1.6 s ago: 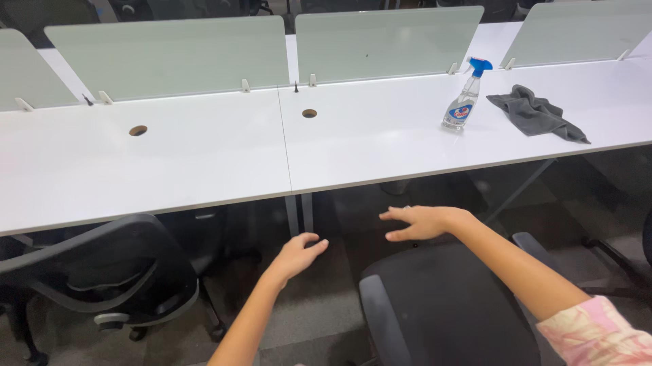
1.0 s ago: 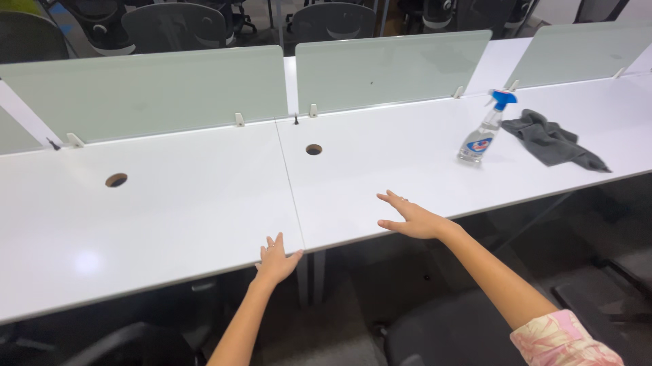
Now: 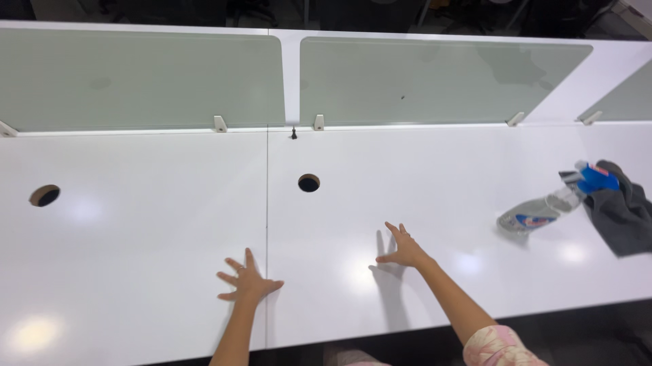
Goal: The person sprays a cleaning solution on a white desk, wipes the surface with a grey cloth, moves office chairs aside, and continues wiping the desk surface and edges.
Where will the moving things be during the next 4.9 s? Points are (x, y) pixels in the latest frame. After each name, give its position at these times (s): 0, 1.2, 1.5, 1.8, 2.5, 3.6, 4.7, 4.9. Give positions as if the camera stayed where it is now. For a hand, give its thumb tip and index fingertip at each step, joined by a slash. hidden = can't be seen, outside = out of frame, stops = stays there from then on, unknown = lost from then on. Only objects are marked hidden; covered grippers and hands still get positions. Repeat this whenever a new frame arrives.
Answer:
clear spray bottle with blue trigger: (550, 208) (550, 208) (550, 208) (550, 208) (550, 208) (514, 186) (552, 215) (583, 235)
left hand: (284, 284)/(246, 251) (285, 278)/(247, 244) (275, 281)/(238, 247) (292, 275)/(253, 240) (331, 256)/(310, 216) (485, 245)/(481, 231) (505, 244)/(500, 226) (520, 251)/(518, 235)
right hand: (377, 263)/(387, 223) (378, 267)/(385, 221) (386, 265)/(379, 226) (388, 266)/(377, 227) (404, 231)/(408, 193) (541, 165)/(554, 132) (569, 183)/(569, 185) (589, 200)/(591, 209)

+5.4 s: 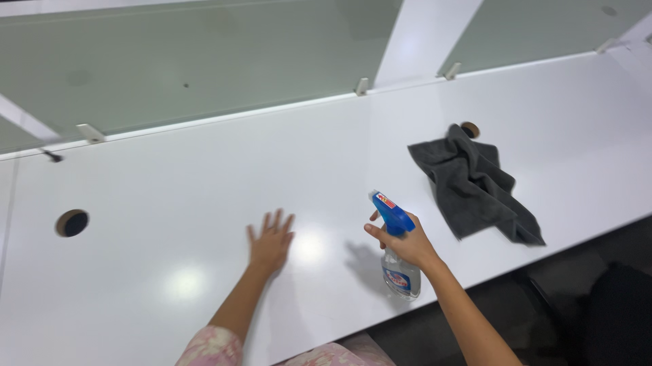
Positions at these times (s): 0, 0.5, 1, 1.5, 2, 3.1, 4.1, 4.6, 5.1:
clear spray bottle with blue trigger: (398, 254) (374, 242) (379, 242) (423, 299) (366, 283) (158, 287) (99, 294) (16, 314) hidden
left hand: (291, 234)/(290, 215) (234, 259)/(222, 239) (234, 258)/(221, 238) (236, 259)/(223, 239) (183, 305)/(173, 289) (99, 306)/(108, 292) (132, 325)/(124, 332) (227, 285)/(213, 278) (296, 254)/(281, 244)
right hand: (364, 229)/(371, 226) (336, 207)/(346, 210) (344, 207)/(352, 210) (378, 289)/(389, 285) (317, 281)/(325, 272) (95, 321)/(102, 295) (30, 364)/(58, 275) (258, 256)/(268, 230) (407, 218)/(412, 207)

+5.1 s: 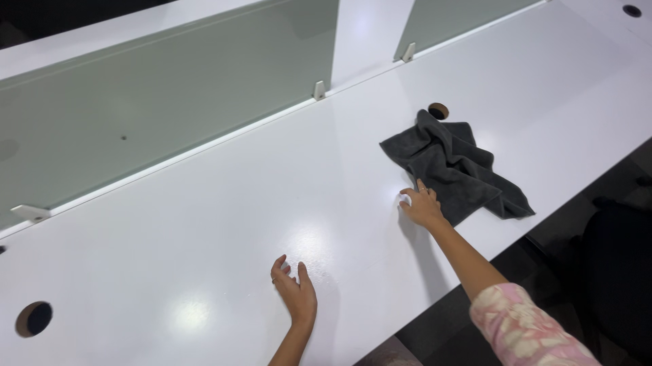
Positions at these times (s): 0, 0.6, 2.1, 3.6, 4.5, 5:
dark grey cloth: (452, 169) (440, 217) (365, 209) (301, 186) (287, 218) (248, 231)
left hand: (301, 265)/(284, 257) (357, 223)/(367, 236) (144, 244)/(126, 237) (147, 245)/(131, 238) stops
right hand: (401, 206)/(404, 194) (386, 272)/(379, 266) (287, 187)/(283, 170) (256, 170)/(254, 152) (234, 261)/(234, 236) (185, 264)/(177, 244)

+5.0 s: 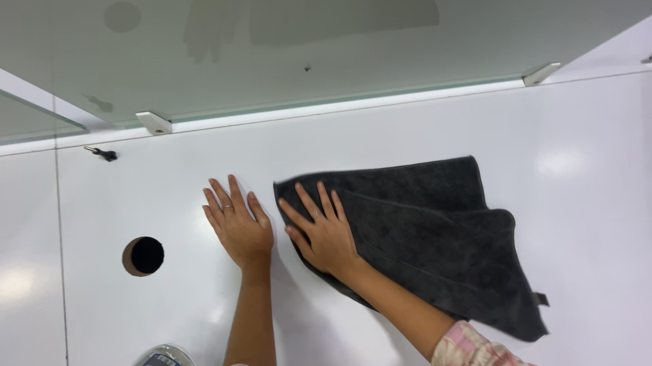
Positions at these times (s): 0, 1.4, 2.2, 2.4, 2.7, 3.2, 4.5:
dark grey cloth: (418, 239) (458, 202) (389, 235) (392, 247) (437, 238) (512, 252) (417, 307)
left hand: (250, 196)/(232, 178) (242, 190)/(222, 173) (245, 191)/(226, 174) (242, 190)/(225, 174) (237, 187)/(219, 171) (232, 210)/(224, 189) (276, 292)/(263, 268)
right hand: (289, 231)/(282, 202) (452, 125)/(469, 102) (278, 265)/(275, 231) (300, 296)/(292, 264) (387, 257)/(387, 223) (469, 233)/(487, 210) (284, 279)/(287, 245)

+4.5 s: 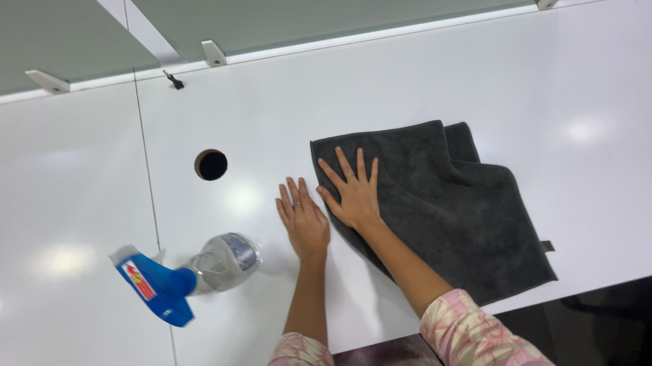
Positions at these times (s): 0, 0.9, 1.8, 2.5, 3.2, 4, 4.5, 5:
dark grey cloth: (438, 208) (521, 242) (500, 282) (452, 295) (453, 299) (418, 194) (383, 145) (411, 189)
left hand: (311, 202)/(300, 181) (308, 253)/(303, 230) (299, 266)/(293, 243) (300, 270)/(295, 248) (298, 264)/(293, 242) (297, 206)/(286, 186) (292, 205)/(283, 185) (283, 204)/(274, 185)
right hand: (319, 189)/(321, 160) (435, 252)/(434, 220) (403, 346)/(380, 325) (341, 238)/(326, 216) (367, 338)/(345, 323) (341, 153)/(329, 136) (315, 90)/(311, 68) (378, 178)/(373, 154)

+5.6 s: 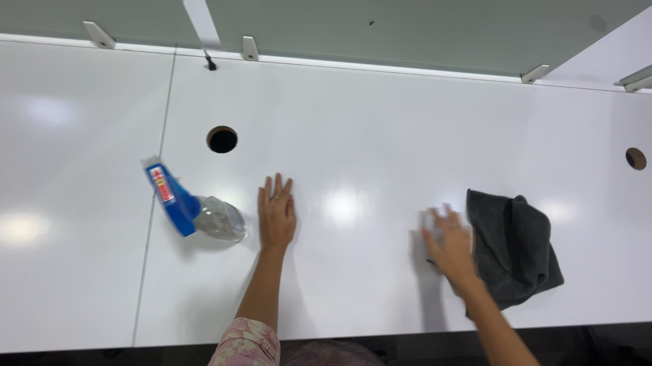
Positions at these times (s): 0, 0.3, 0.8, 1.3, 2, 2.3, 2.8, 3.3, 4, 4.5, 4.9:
clear spray bottle with blue trigger: (204, 213) (204, 213) (204, 213) (204, 213) (289, 222) (301, 239) (329, 219) (333, 196) (333, 241) (322, 232) (327, 229)
small black keys: (210, 62) (210, 62) (210, 62) (210, 62) (210, 62) (210, 62) (207, 75) (113, 202) (106, 215) stops
left hand: (292, 195)/(291, 178) (308, 269)/(312, 256) (239, 269)/(191, 221) (245, 262)/(200, 216) (243, 151)/(220, 124) (269, 94)/(242, 64) (233, 95)/(229, 89) (151, 203)/(143, 200) (153, 210)/(135, 199) (155, 212)/(142, 201) (158, 210)/(143, 200)
right hand: (424, 232)/(433, 209) (340, 245)/(350, 217) (347, 259)/(358, 225) (344, 258)/(359, 215) (254, 233)/(266, 218) (271, 244)/(291, 210) (299, 223)/(315, 220) (320, 188)/(323, 187) (307, 208)/(318, 186) (288, 210)/(303, 184) (296, 205)/(312, 190)

